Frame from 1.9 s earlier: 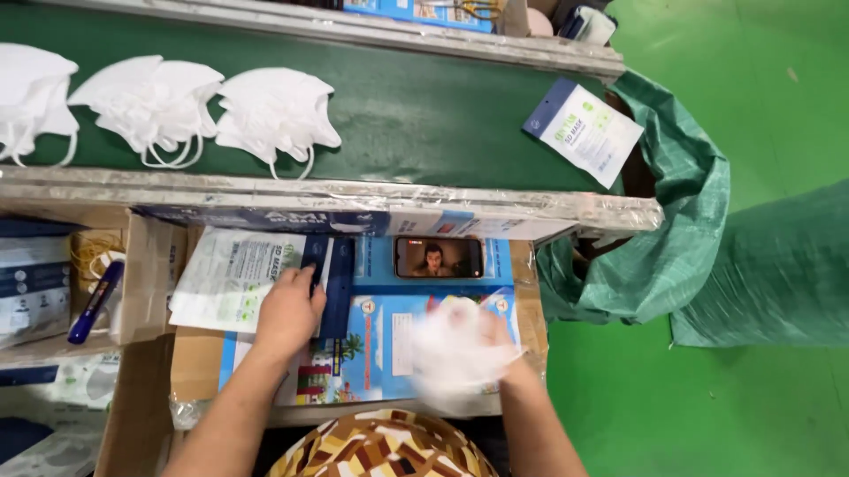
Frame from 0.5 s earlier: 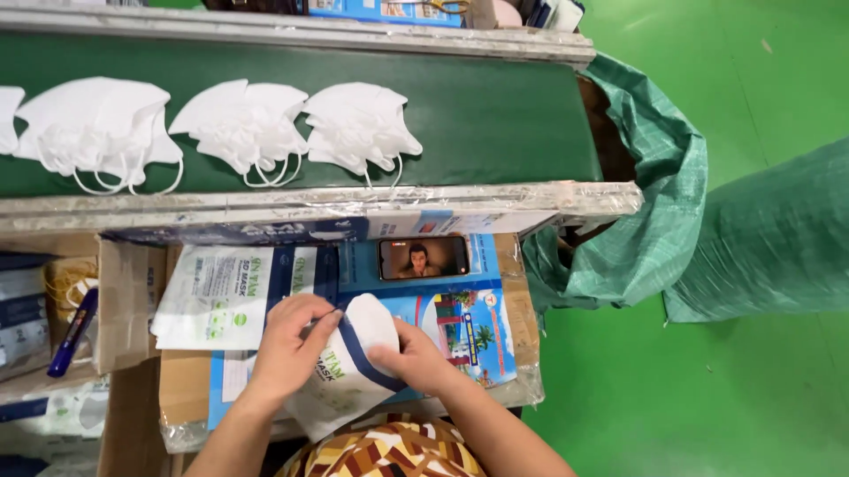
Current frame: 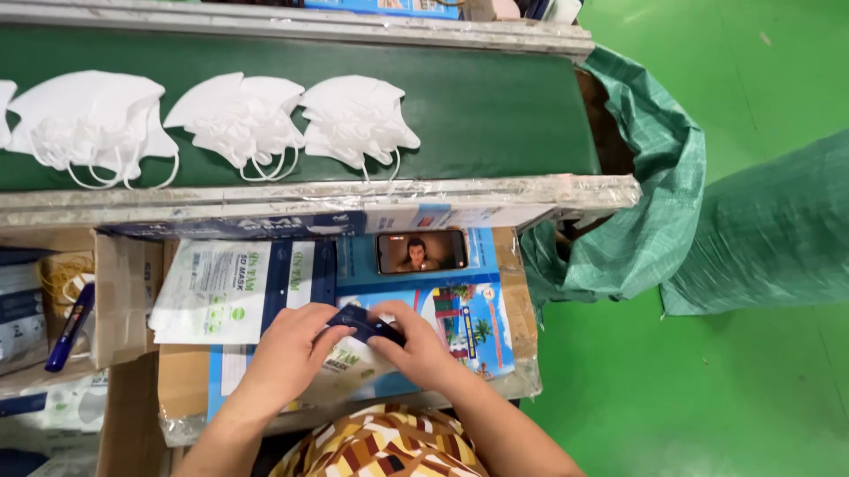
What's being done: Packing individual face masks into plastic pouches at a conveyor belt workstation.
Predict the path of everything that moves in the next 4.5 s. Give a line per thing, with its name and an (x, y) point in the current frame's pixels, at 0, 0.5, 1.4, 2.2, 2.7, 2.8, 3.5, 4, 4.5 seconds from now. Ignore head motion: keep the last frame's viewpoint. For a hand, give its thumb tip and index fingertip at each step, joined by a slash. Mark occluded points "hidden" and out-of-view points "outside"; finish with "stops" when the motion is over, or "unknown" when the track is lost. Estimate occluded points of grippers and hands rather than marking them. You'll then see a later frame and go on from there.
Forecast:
stack of white masks: (356, 119) (356, 119) (402, 201) (390, 331) (522, 375) (413, 332) (373, 325) (341, 378) (372, 315)
white and navy plastic pouch: (348, 355) (356, 361) (560, 98) stops
white and navy plastic pouch: (225, 291) (225, 291) (225, 291) (225, 291) (210, 295) (212, 293) (213, 292) (231, 293) (296, 326)
left hand: (345, 333)/(343, 321) (352, 341)/(351, 329) (370, 221)/(379, 197) (377, 360)/(394, 298) (275, 296)/(270, 275) (275, 297)/(271, 279) (271, 300)/(264, 292) (311, 311)/(301, 312) (343, 329)/(342, 329)
right hand: (375, 347)/(372, 331) (382, 340)/(381, 339) (448, 283)/(451, 248) (373, 354)/(384, 302) (443, 330)/(432, 324) (429, 309)/(420, 300) (400, 351)/(376, 324) (359, 375)/(353, 316) (365, 344)/(360, 336)

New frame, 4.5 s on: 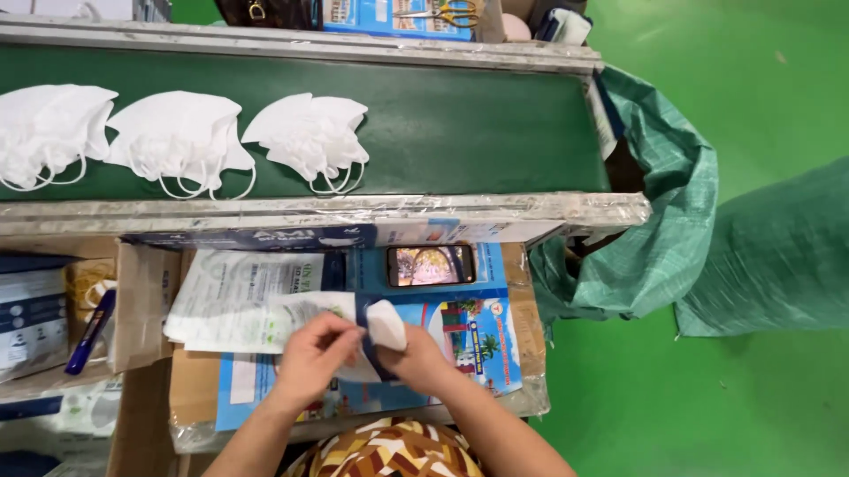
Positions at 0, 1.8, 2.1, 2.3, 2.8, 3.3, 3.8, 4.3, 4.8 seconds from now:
stack of white masks: (312, 135) (377, 140) (400, 219) (411, 302) (400, 334) (434, 341) (371, 348) (394, 316) (371, 320)
white and navy plastic pouch: (312, 331) (611, 124) stops
white and navy plastic pouch: (245, 285) (245, 285) (245, 285) (245, 285) (245, 285) (264, 289) (292, 283) (334, 319) (366, 369)
left hand: (356, 337)/(355, 336) (387, 170)/(390, 144) (377, 241)/(375, 224) (384, 318)/(385, 284) (386, 350)/(397, 291) (338, 310)/(331, 285) (354, 323)/(344, 318) (376, 337)/(366, 340) (347, 320)/(345, 316)

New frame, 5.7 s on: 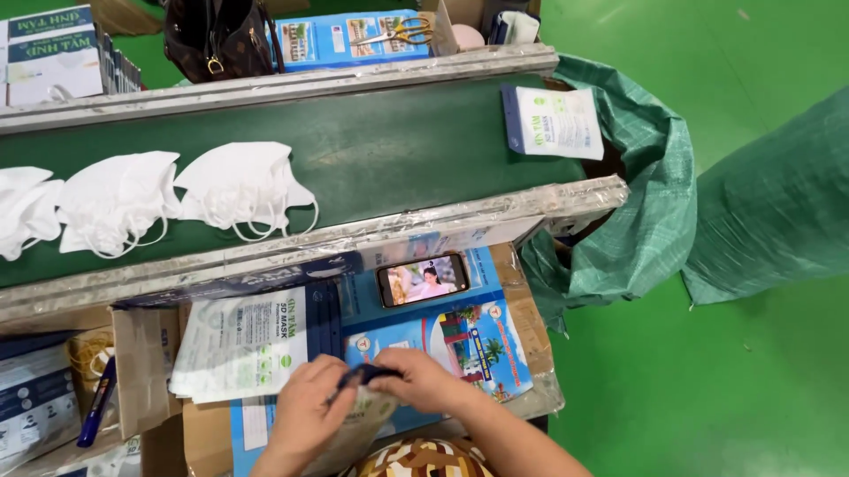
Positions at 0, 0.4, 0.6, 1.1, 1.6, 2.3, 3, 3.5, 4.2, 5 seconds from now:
stack of white masks: (243, 186) (243, 186) (316, 163) (336, 251) (375, 348) (397, 372) (353, 413) (362, 352) hidden hidden
white and navy plastic pouch: (356, 411) (451, 247) (527, 147) hidden hidden hidden hidden hidden hidden hidden
white and navy plastic pouch: (252, 344) (252, 344) (252, 344) (252, 344) (252, 344) (252, 344) (239, 342) (301, 366) (315, 403) (344, 419)
left hand: (353, 389)/(350, 377) (330, 280)/(309, 252) (365, 194)/(315, 148) (322, 280)/(328, 259) (366, 392)/(339, 319) (347, 363)/(354, 327) (301, 339)/(295, 341) (352, 374)/(340, 376) (347, 372)/(345, 367) (351, 397)/(350, 386)
right hand: (374, 386)/(379, 382) (480, 290)/(458, 295) (430, 333)/(419, 327) (428, 343)/(420, 318) (389, 375)/(388, 337) (410, 378)/(396, 359) (382, 404)/(370, 371) (364, 383)/(360, 366) (371, 414)/(365, 408) (367, 389)/(364, 382)

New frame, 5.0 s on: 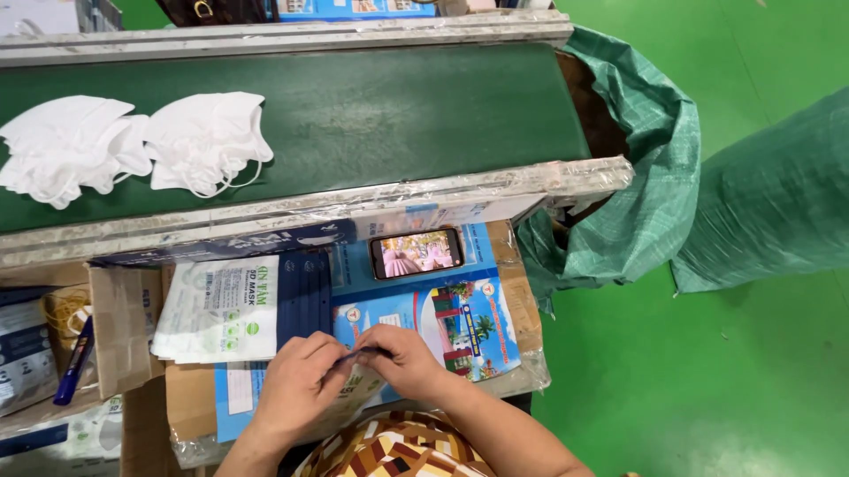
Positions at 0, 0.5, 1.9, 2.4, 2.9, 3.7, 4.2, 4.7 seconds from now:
stack of white masks: (206, 142) (206, 142) (326, 105) (382, 289) (384, 326) (440, 334) (346, 378) (364, 317)
white and navy plastic pouch: (232, 309) (232, 309) (232, 309) (232, 309) (232, 309) (219, 307) (236, 298) (293, 321)
left hand: (347, 366)/(346, 354) (343, 368)/(341, 357) (342, 140)/(334, 118) (332, 301)/(324, 258) (365, 343)/(376, 296) (282, 308)/(275, 293) (304, 318)/(296, 320) (342, 336)/(333, 338)
right hand: (362, 358)/(359, 351) (360, 362)/(357, 353) (403, 330)/(399, 325) (403, 303)/(405, 279) (383, 340)/(377, 319) (445, 309)/(434, 318) (368, 376)/(364, 343) (360, 353)/(355, 344)

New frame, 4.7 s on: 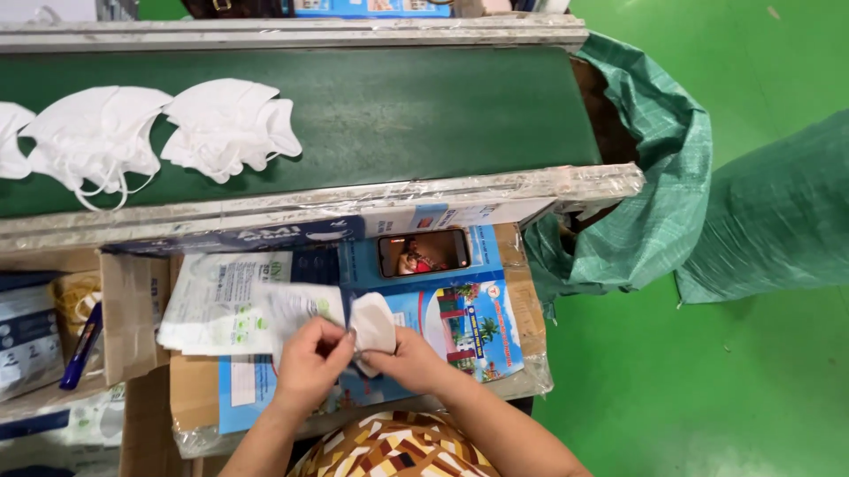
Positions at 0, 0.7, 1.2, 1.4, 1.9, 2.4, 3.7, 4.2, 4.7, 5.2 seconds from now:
stack of white masks: (229, 126) (229, 126) (229, 126) (229, 126) (246, 139) (338, 249) (393, 344) (454, 349) (351, 386) (384, 334)
white and navy plastic pouch: (308, 322) (326, 351) (350, 385) (344, 386) (501, 155) (501, 155) hidden hidden hidden hidden
white and navy plastic pouch: (228, 299) (228, 299) (228, 299) (228, 299) (228, 299) (228, 299) (228, 299) (242, 308) (274, 298) (323, 336)
left hand: (351, 339)/(343, 342) (319, 327)/(320, 326) (348, 362)/(351, 350) (345, 354)/(348, 347) (301, 172)/(240, 124) (299, 253)/(305, 240) (377, 354)/(393, 310) (296, 314)/(289, 293) (314, 330)/(308, 328) (354, 351)/(349, 351)
right hand: (368, 357)/(363, 348) (363, 375)/(361, 365) (371, 361)/(369, 354) (378, 360)/(387, 354) (411, 326)/(411, 310) (427, 308)/(422, 285) (390, 369)/(386, 335) (423, 343)/(414, 327) (376, 384)/(366, 348) (372, 362)/(365, 351)

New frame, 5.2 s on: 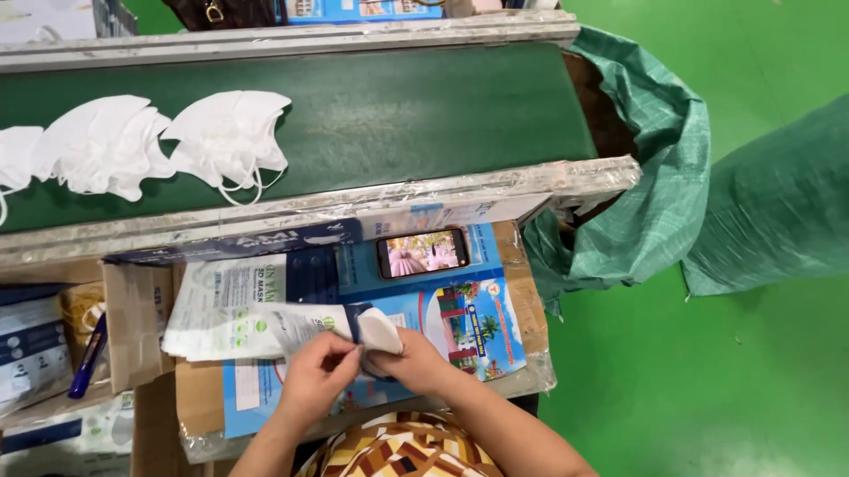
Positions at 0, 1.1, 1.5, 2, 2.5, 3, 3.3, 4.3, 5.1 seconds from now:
stack of white masks: (228, 136) (228, 136) (228, 136) (228, 136) (228, 136) (295, 181) (375, 313) (405, 349) (362, 407)
white and navy plastic pouch: (312, 334) (342, 385) (349, 388) (352, 386) (494, 169) (548, 91) (548, 91) hidden hidden
left hand: (352, 349)/(347, 350) (341, 368)/(342, 354) (350, 374)/(349, 360) (338, 367)/(338, 357) (284, 204)/(238, 156) (277, 206)/(280, 194) (359, 337)/(366, 316) (369, 349)/(378, 308) (292, 306)/(287, 308)
right hand: (370, 360)/(363, 349) (371, 376)/(362, 352) (366, 369)/(358, 352) (377, 365)/(383, 359) (443, 293)/(429, 284) (417, 321)/(418, 294) (388, 331)/(390, 290) (399, 358)/(392, 336) (392, 382)/(379, 360)

